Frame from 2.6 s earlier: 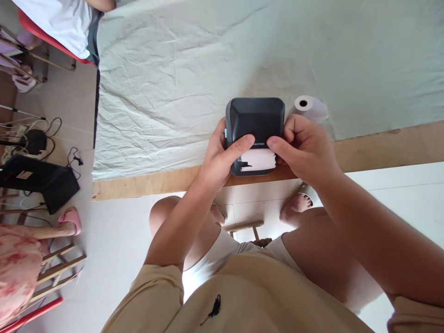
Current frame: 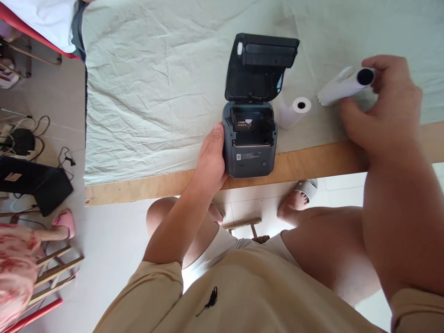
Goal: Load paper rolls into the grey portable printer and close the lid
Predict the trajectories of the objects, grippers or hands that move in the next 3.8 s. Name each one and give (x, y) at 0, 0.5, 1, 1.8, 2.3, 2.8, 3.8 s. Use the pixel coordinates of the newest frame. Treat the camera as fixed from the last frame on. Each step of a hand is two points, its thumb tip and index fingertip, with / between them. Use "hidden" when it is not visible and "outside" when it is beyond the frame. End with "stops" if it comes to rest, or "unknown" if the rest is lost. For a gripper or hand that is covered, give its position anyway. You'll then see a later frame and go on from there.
thin paper roll with wide black core: (345, 86) (321, 71) stops
white paper roll with narrow core: (293, 111) (295, 111) (299, 115) (300, 107) (255, 127) (254, 144) (258, 161)
left hand: (223, 115)/(232, 131) (223, 115)/(235, 132) (224, 117)/(234, 132) (229, 115)/(241, 130) (242, 120)/(246, 125) (260, 144)/(240, 121) (254, 127)/(243, 120)
right hand: (342, 105)/(360, 64) (288, 129)/(285, 103) (289, 132)/(288, 104) (280, 129)/(288, 92) (267, 126)/(256, 134) (276, 134)/(274, 128) (257, 140)/(258, 101)

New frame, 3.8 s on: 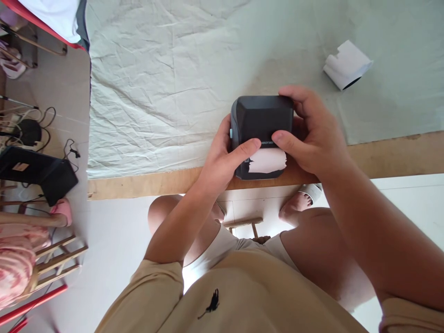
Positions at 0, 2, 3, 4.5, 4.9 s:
thin paper roll with wide black core: (347, 66) (347, 66) (352, 94) hidden (267, 118)
white paper roll with narrow core: (267, 162) (348, 92) (315, 104) stops
left hand: (267, 125)/(252, 117) (231, 109)/(246, 131) (229, 113)/(239, 127) (231, 108)/(245, 133) (233, 107)/(248, 131)
right hand: (266, 140)/(269, 97) (302, 107)/(324, 95) (331, 119)/(331, 91) (332, 107)/(355, 44) (282, 122)/(261, 125)

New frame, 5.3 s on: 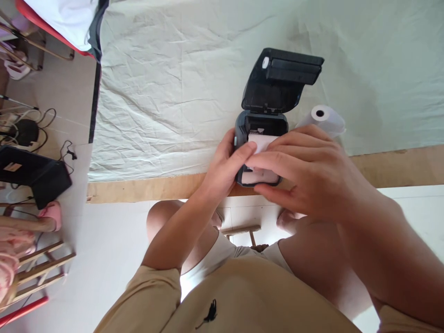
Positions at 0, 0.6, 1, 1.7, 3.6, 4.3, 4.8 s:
thin paper roll with wide black core: (262, 145) (268, 166) (267, 173) (271, 174) (398, 96) (387, 102) (387, 102)
left hand: (257, 133)/(254, 134) (274, 162)/(252, 132) (268, 148)/(253, 133) (266, 145)/(258, 130) (234, 117)/(252, 136) stops
right hand: (268, 165)/(256, 172) (316, 122)/(328, 91) (265, 150)/(300, 152) (264, 153)/(300, 147) (342, 108)/(378, 89) (296, 131)/(309, 104) (303, 141)/(304, 112)

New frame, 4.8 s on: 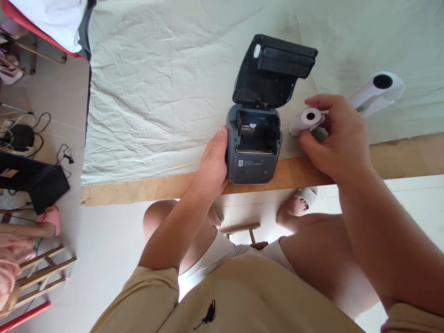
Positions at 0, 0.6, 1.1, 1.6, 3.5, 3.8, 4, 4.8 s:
white paper roll with narrow core: (307, 120) (275, 126) (251, 149) (256, 153) (255, 140) (257, 138) (260, 142) (310, 112)
left hand: (225, 117)/(239, 137) (225, 112)/(249, 129) (252, 134)/(246, 136) (264, 155)/(242, 118) (216, 114)/(240, 135) (228, 116)/(239, 147) (235, 116)/(239, 148) (229, 121)/(238, 138)
right hand: (296, 136)/(294, 107) (271, 133)/(278, 120) (256, 162)/(260, 171) (260, 153)/(291, 76) (288, 117)/(288, 107) (265, 134)/(259, 133) (266, 147)/(249, 130) (324, 110)/(341, 71)

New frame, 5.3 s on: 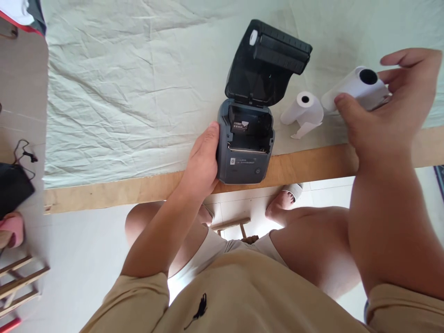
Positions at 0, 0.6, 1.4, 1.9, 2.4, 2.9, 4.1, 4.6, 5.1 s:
thin paper roll with wide black core: (352, 89) (255, 129) (250, 154) (251, 152) (252, 157) (250, 171) (246, 132) (253, 139) (386, 99)
left hand: (217, 110)/(226, 134) (222, 113)/(230, 141) (256, 146)/(238, 123) (257, 153)/(236, 124) (263, 161)/(238, 125) (253, 137)/(240, 124) (213, 109)/(228, 133) (225, 111)/(235, 140) (217, 109)/(232, 136)
right hand: (332, 95)/(366, 68) (264, 133)/(250, 129) (289, 137)/(291, 112) (259, 148)/(281, 82) unknown

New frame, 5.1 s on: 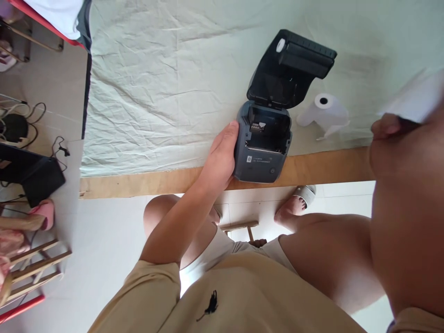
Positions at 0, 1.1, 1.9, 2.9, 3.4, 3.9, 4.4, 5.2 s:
thin paper roll with wide black core: (414, 100) (379, 98) stops
white paper roll with narrow core: (319, 109) (314, 110) (279, 127) (267, 150) (266, 162) (268, 163) (265, 132) (359, 99)
left hand: (237, 107)/(248, 134) (238, 111)/(247, 135) (258, 116)/(259, 131) (279, 147)/(253, 117) (269, 122)/(254, 125) (239, 107)/(248, 131) (230, 112)/(245, 136) (233, 116)/(246, 132)
right hand: (427, 77)/(408, 81) (300, 125)/(315, 89) (275, 137)/(273, 124) (313, 131)/(317, 74) (273, 142)/(272, 105) (275, 147)/(281, 104) (306, 108)/(310, 105) (310, 109)/(327, 102)

